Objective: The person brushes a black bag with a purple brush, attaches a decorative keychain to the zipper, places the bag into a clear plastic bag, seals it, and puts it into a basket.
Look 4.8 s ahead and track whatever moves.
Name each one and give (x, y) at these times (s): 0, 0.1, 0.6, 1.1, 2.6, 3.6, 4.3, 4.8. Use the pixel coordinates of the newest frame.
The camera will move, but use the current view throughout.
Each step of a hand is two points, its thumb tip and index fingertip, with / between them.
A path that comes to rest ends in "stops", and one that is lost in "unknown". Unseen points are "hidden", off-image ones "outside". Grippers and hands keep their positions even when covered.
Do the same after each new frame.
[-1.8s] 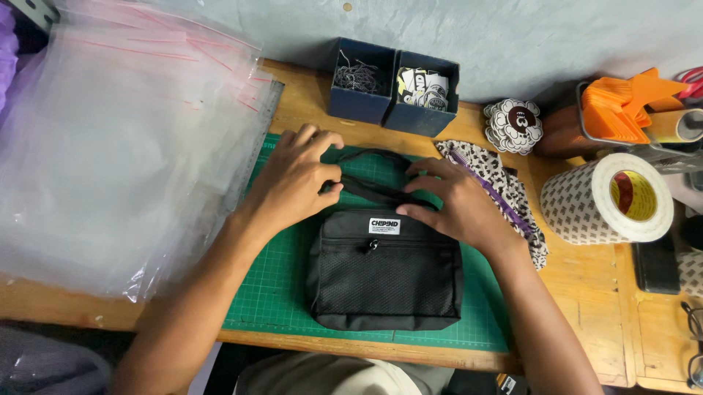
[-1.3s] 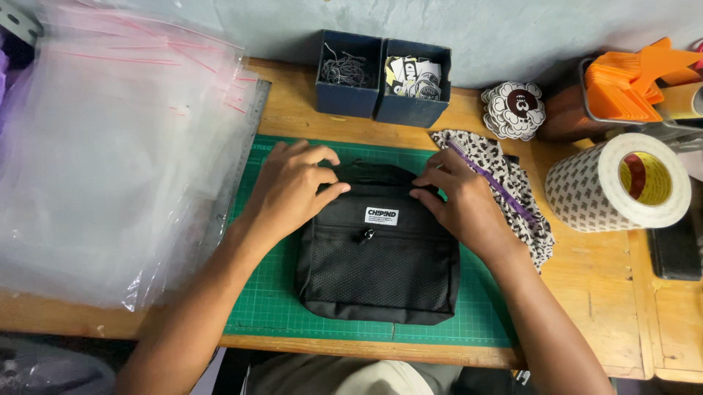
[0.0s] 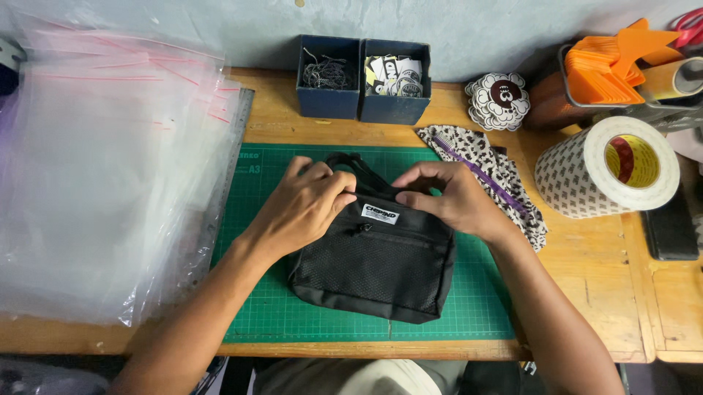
black zippered bag: (373, 252) (374, 255) (365, 268) (369, 269) (354, 246) (350, 255) stops
left hand: (353, 203)/(348, 200) (358, 204)/(353, 198) (360, 209)/(353, 205) (356, 208)/(356, 207) (341, 195)/(343, 194) (394, 216)/(397, 197) (391, 217)/(385, 213) (381, 215)/(380, 208)
right hand: (400, 207)/(394, 192) (400, 212)/(393, 201) (397, 239)/(387, 237) (395, 221)/(384, 230) (423, 190)/(421, 167) (403, 199)/(395, 174) (398, 195)/(393, 186) (394, 195)/(393, 185)

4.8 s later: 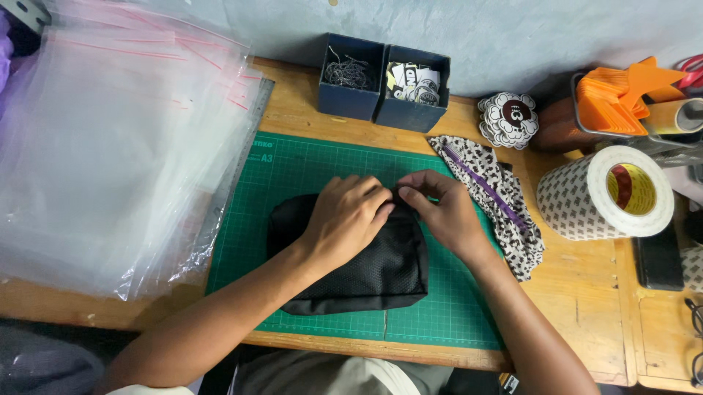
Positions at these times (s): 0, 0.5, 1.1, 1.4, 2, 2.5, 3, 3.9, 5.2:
left hand: (388, 215)/(388, 208) (384, 215)/(384, 199) (387, 216)/(378, 211) (386, 205)/(384, 204) (391, 206)/(391, 207) (390, 210)/(387, 203) (394, 194)/(396, 187) (396, 185)/(397, 183) (401, 179)/(403, 175)
right hand: (402, 198)/(401, 188) (384, 219)/(392, 176) (394, 215)/(392, 182) (403, 202)/(398, 182) (409, 200)/(404, 194) (399, 208)/(395, 198) (399, 210)/(397, 198) (397, 204)/(397, 194) (389, 101)/(389, 97)

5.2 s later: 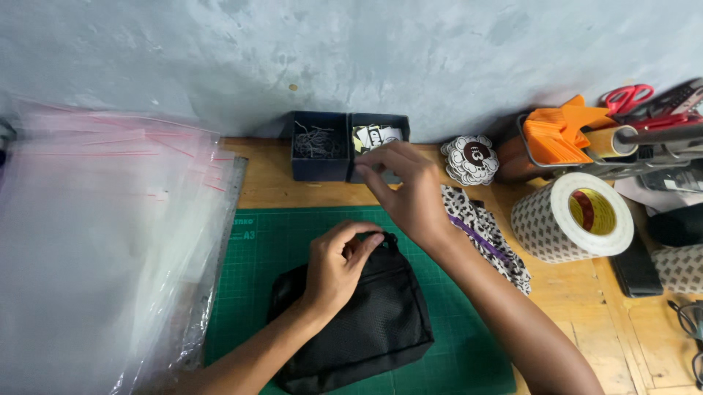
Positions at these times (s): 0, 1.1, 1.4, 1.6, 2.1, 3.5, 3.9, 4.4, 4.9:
thin tag string: (356, 165) (389, 243) (378, 245) (377, 248) (381, 246) (377, 247) (377, 247) (377, 247) (380, 240)
right hand: (358, 172)/(357, 169) (398, 243)/(397, 245) (380, 251)/(378, 244) (385, 256)/(385, 249) (390, 254)/(389, 251) (380, 255)/(382, 252) (379, 255)/(384, 260) (378, 257)/(376, 256) (388, 250)/(387, 237)

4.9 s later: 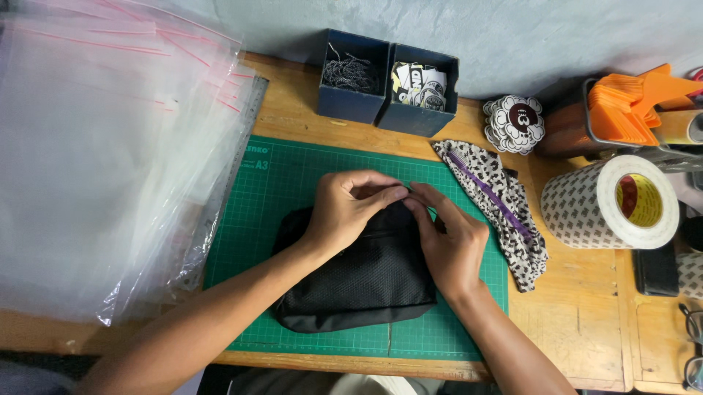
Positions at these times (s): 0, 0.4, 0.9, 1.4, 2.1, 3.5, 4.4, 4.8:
black zippered bag: (355, 264) (354, 264) (354, 263) (358, 266) (339, 225) (327, 216) stops
skull and crossbones tag: hidden hidden hidden hidden hidden (511, 138) (466, 212) (455, 212)
thin tag string: (405, 192) (403, 193) (406, 192) (417, 197) (443, 180) (442, 197) (430, 182) (432, 181)
left hand: (408, 198)/(405, 188) (407, 196)/(403, 187) (399, 206)/(403, 189) (410, 205)/(411, 198) (386, 231)/(397, 170) (427, 207)/(431, 207) (420, 195)/(418, 195) (418, 194)/(418, 194)
right hand: (412, 204)/(415, 190) (413, 210)/(412, 192) (412, 207)/(415, 191) (404, 209)/(413, 189) (432, 189)/(429, 196) (522, 158)/(544, 137) (462, 201)/(461, 201) (437, 205)/(442, 203)

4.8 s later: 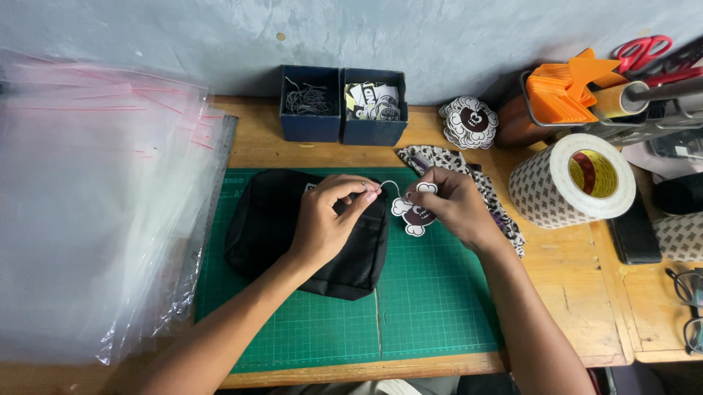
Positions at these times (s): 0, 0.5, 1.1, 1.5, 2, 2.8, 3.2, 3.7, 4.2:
skull and crossbones tag: (418, 211) (407, 215) (398, 219) (397, 223) (396, 231) (394, 228) (394, 227) (394, 234) (393, 233)
thin tag string: (389, 184) (377, 188) (389, 198) (391, 202) (392, 206) (393, 203) (392, 204) (390, 209) (388, 208)
right hand: (402, 207)/(406, 204) (396, 212)/(398, 207) (401, 203)/(402, 190) (414, 193)/(400, 194) (397, 220)/(394, 202) (410, 207)/(409, 205) (401, 207)/(399, 206) (397, 216)/(393, 218) (399, 216)/(395, 220)

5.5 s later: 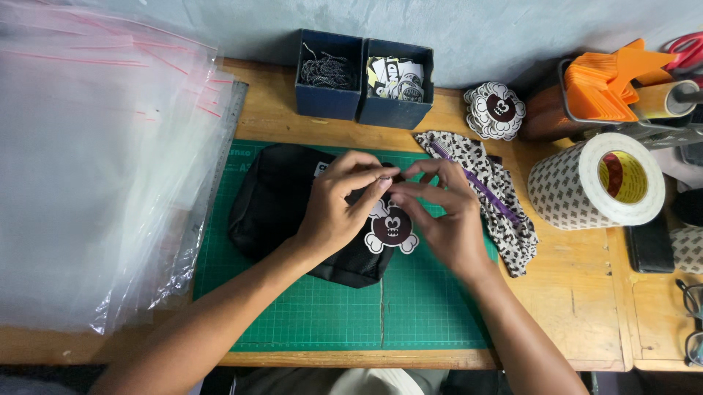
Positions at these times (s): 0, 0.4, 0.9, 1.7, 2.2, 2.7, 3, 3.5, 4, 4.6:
skull and crossbones tag: (391, 226) (400, 222) (403, 211) (372, 223) (380, 208) (383, 204) (384, 205) (376, 211) (377, 212) (377, 204)
thin tag string: (391, 189) (398, 192) (406, 186) (399, 183) (409, 189) (412, 181) (405, 185) (400, 188) (390, 190) (396, 183)
left hand: (389, 185)/(398, 176) (399, 204)/(404, 201) (409, 222)/(404, 173) (363, 207)/(386, 176) (410, 204)/(421, 191) (400, 194)/(401, 199) (403, 197)/(400, 200) (403, 198)/(407, 172) (386, 195)/(381, 200) (392, 187)/(395, 182)
right hand: (397, 200)/(392, 191) (396, 202)/(397, 189) (414, 193)/(416, 189) (413, 191)/(419, 186) (412, 196)/(419, 188) (417, 188)/(416, 162) (410, 191)/(413, 192) (406, 187)/(409, 185) (393, 192)/(396, 191) (400, 191)/(400, 193)

